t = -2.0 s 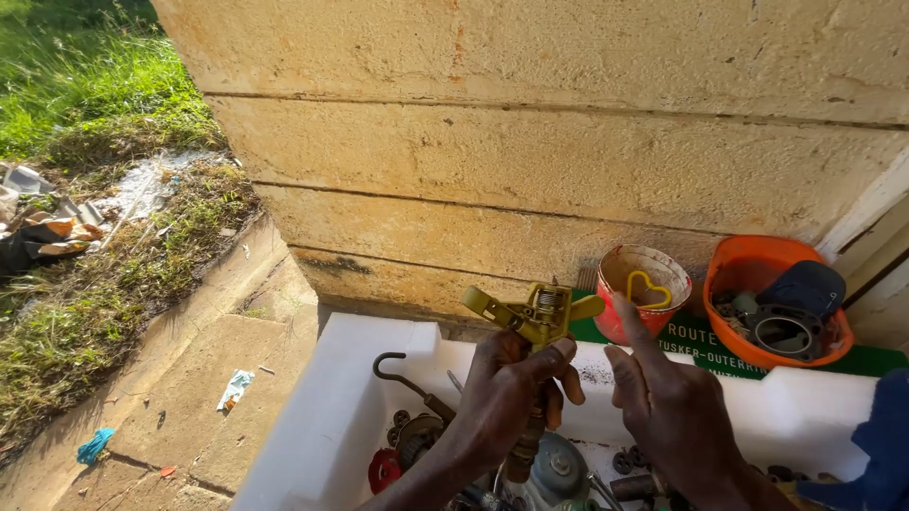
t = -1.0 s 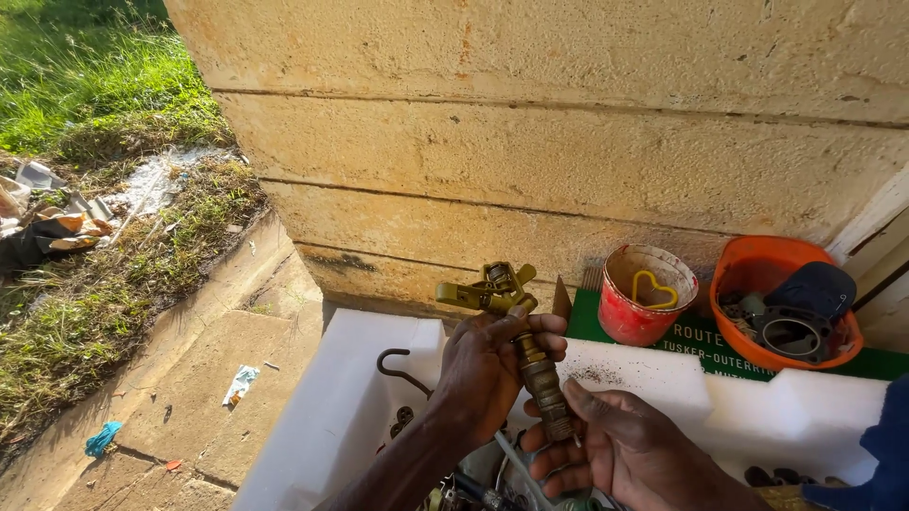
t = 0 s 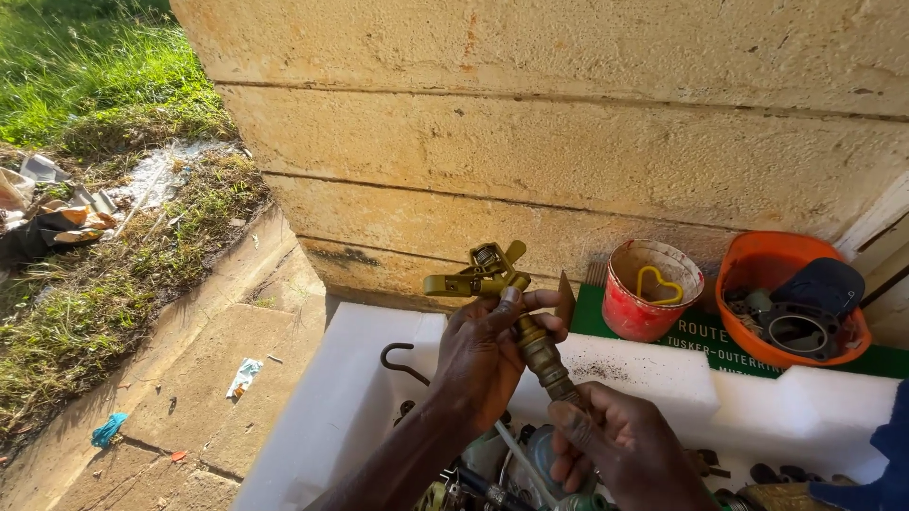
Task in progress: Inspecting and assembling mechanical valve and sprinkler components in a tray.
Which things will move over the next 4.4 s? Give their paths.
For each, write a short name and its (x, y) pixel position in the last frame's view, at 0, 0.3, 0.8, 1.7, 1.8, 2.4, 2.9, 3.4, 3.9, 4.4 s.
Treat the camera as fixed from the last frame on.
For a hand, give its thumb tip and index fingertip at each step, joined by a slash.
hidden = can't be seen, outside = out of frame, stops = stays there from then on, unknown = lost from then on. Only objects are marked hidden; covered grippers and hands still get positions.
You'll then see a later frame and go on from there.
brass impact sprinkler head: (521, 321) (516, 314) (517, 310) (522, 312) (522, 312) (525, 313) (528, 314) (527, 314) (525, 298) (520, 301)
left hand: (521, 293)/(522, 295) (508, 284)/(525, 274) (514, 286)/(521, 275) (515, 285)/(528, 275) (516, 285)/(537, 278) (519, 285)/(545, 278) (520, 287)/(545, 281) (520, 289)/(540, 288) (520, 280)/(524, 260) (512, 279)/(524, 274)
right hand: (551, 407)/(557, 445) (571, 386)/(554, 396) (569, 385)/(566, 395) (574, 384)/(578, 407) (584, 377)/(585, 411) (588, 367)/(576, 417) (605, 352)/(583, 414) (599, 347)/(580, 403) (586, 357)/(584, 369) (582, 354)/(584, 362)

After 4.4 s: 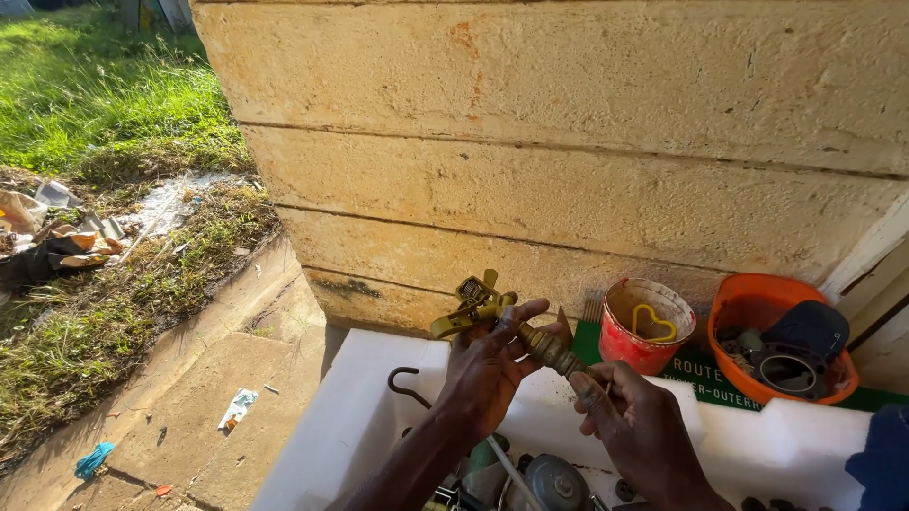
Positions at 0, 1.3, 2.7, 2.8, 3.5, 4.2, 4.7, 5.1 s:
brass impact sprinkler head: (520, 329) (525, 339) (611, 371) (610, 365) (549, 342) (541, 350) (535, 353) (507, 334)
thin pale stick: hidden hidden hidden hidden (570, 372) (560, 387) (564, 395) (567, 402)
left hand: (513, 308)/(523, 304) (521, 320)/(527, 313) (599, 387)/(591, 339) (602, 374)/(592, 335) (561, 331)/(560, 366) (554, 337)/(552, 359) (543, 321)/(571, 339) (513, 308)/(531, 318)
right hand: (577, 381)/(579, 389) (578, 386)/(585, 437) (581, 423)/(569, 393) (576, 391)/(570, 391) (543, 365)/(550, 393) (517, 391)/(528, 364) (556, 377)/(539, 358) (527, 410)/(531, 420)

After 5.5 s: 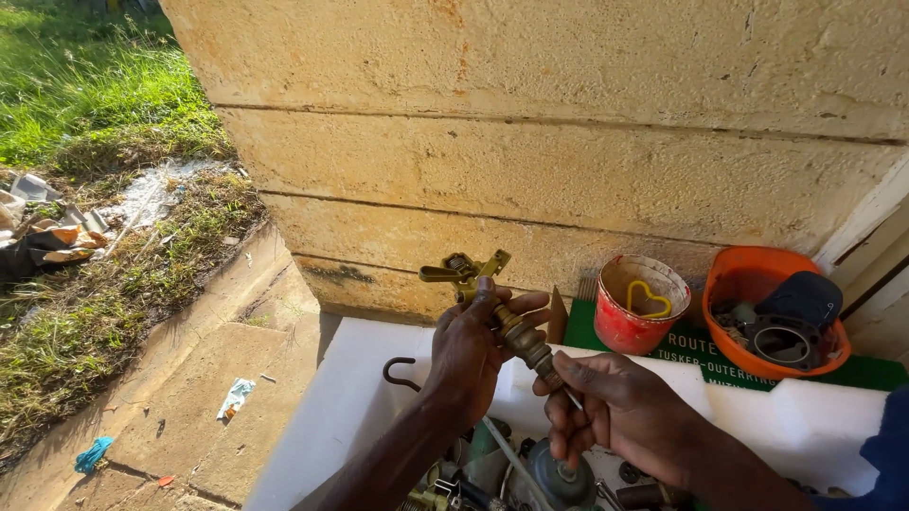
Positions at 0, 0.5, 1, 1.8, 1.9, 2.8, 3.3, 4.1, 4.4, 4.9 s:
brass impact sprinkler head: (501, 312) (517, 316) (518, 316) (535, 341) (545, 350) (554, 356) (550, 353) (550, 349) stops
thin pale stick: (572, 397) (582, 406) (591, 415) hidden hidden hidden hidden hidden hidden hidden
left hand: (487, 282)/(513, 295) (517, 301)/(533, 301) (507, 291)/(531, 298) (541, 305)/(574, 327) (558, 323)/(568, 362) (555, 314)/(574, 372) (550, 311)/(572, 369) (547, 308)/(570, 367) stops
right hand: (559, 357)/(539, 395) (578, 373)/(577, 411) (580, 362)/(559, 409) (615, 339)/(590, 339) (630, 325)/(606, 334) (664, 314)/(626, 322) (657, 318)/(621, 325) (653, 318)/(621, 347) (648, 321)/(619, 349) (663, 307)/(641, 321)

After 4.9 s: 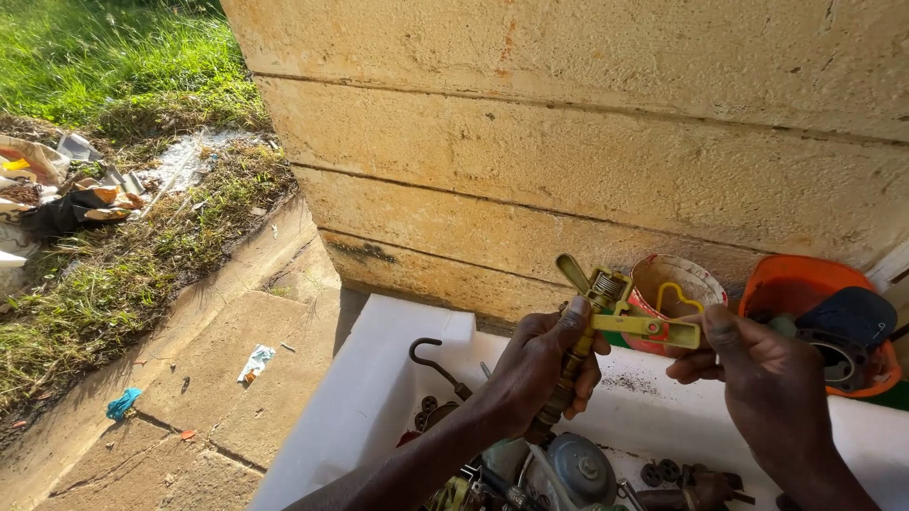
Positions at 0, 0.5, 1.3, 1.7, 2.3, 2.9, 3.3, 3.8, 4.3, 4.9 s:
brass impact sprinkler head: (581, 338) (579, 337) (574, 333) (592, 331) (590, 333) (596, 335) (622, 346) (610, 339) (613, 340) (616, 343)
thin pale stick: hidden hidden (662, 337) (662, 335) (664, 333) (674, 326) (677, 320) (676, 322) (639, 341) (641, 341)
left hand: (583, 295)/(603, 357) (580, 298)/(598, 356) (585, 319)/(609, 326) (604, 327)/(606, 362) (610, 342)/(606, 335) (625, 366)/(581, 340) (642, 380)/(625, 349) (626, 347)/(633, 328) (626, 359)/(624, 335) (635, 364)/(632, 338)
right hand: (711, 309)/(682, 323) (692, 318)/(658, 351) (660, 349)/(650, 330) (666, 345)/(665, 335) (674, 342)/(661, 331) (686, 339)/(682, 329) (689, 329)/(680, 325) (689, 341)/(675, 324) (649, 358)/(652, 346) (652, 358)/(657, 346)

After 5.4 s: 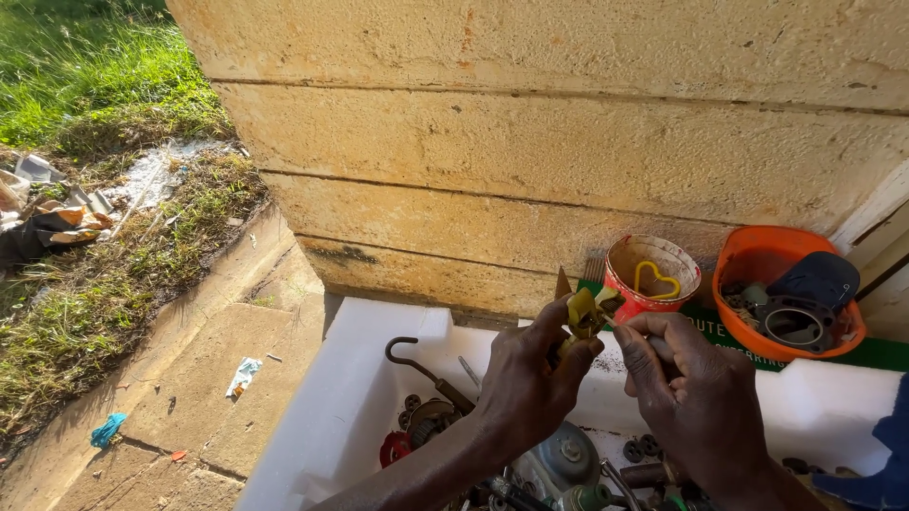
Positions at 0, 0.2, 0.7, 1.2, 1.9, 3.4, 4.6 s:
left hand: (595, 340)/(592, 308) (590, 339)/(583, 291) (592, 342)/(590, 295) (590, 347)/(593, 301) (599, 359)/(599, 339) (603, 350)/(601, 317) (584, 343)/(599, 301)
right hand: (620, 339)/(626, 335) (611, 349)/(619, 332) (623, 333)/(617, 348) (627, 325)/(615, 354) (616, 330)/(601, 359) (615, 345)/(612, 342) (610, 331)/(593, 358)

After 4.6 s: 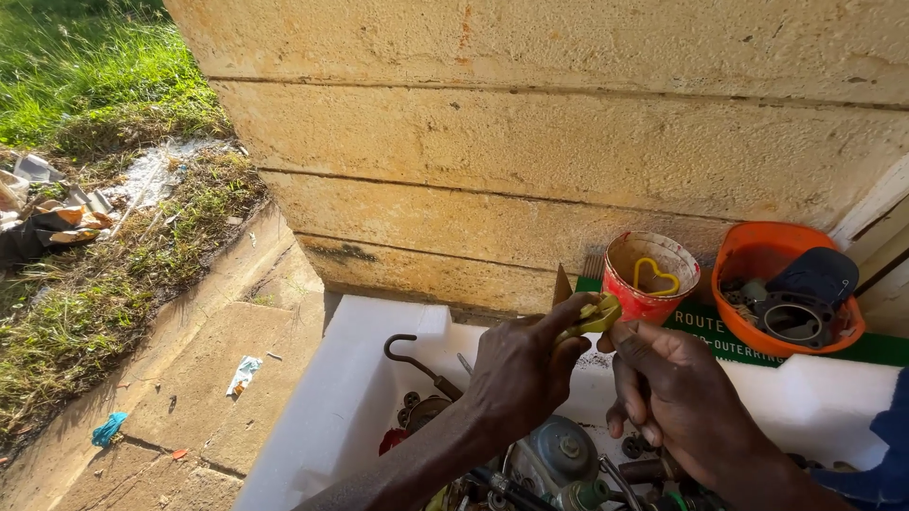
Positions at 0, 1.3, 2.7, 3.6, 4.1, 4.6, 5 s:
brass impact sprinkler head: (585, 324) (597, 337) (562, 321) (580, 291) (540, 320) (504, 298) (536, 303)
thin pale stick: hidden hidden hidden hidden hidden (601, 337) (622, 318)
left hand: (585, 339)/(600, 298) (587, 351)/(599, 314) (550, 288)/(583, 293) (505, 253)/(529, 271) (549, 300)/(567, 298) (507, 277)/(513, 282) (559, 298)/(571, 310)
right hand: (611, 328)/(594, 355) (686, 310)/(667, 331) (551, 392)/(539, 387) (588, 356)/(581, 367) (587, 349)/(567, 385) (601, 346)/(587, 336) (620, 328)/(607, 315)

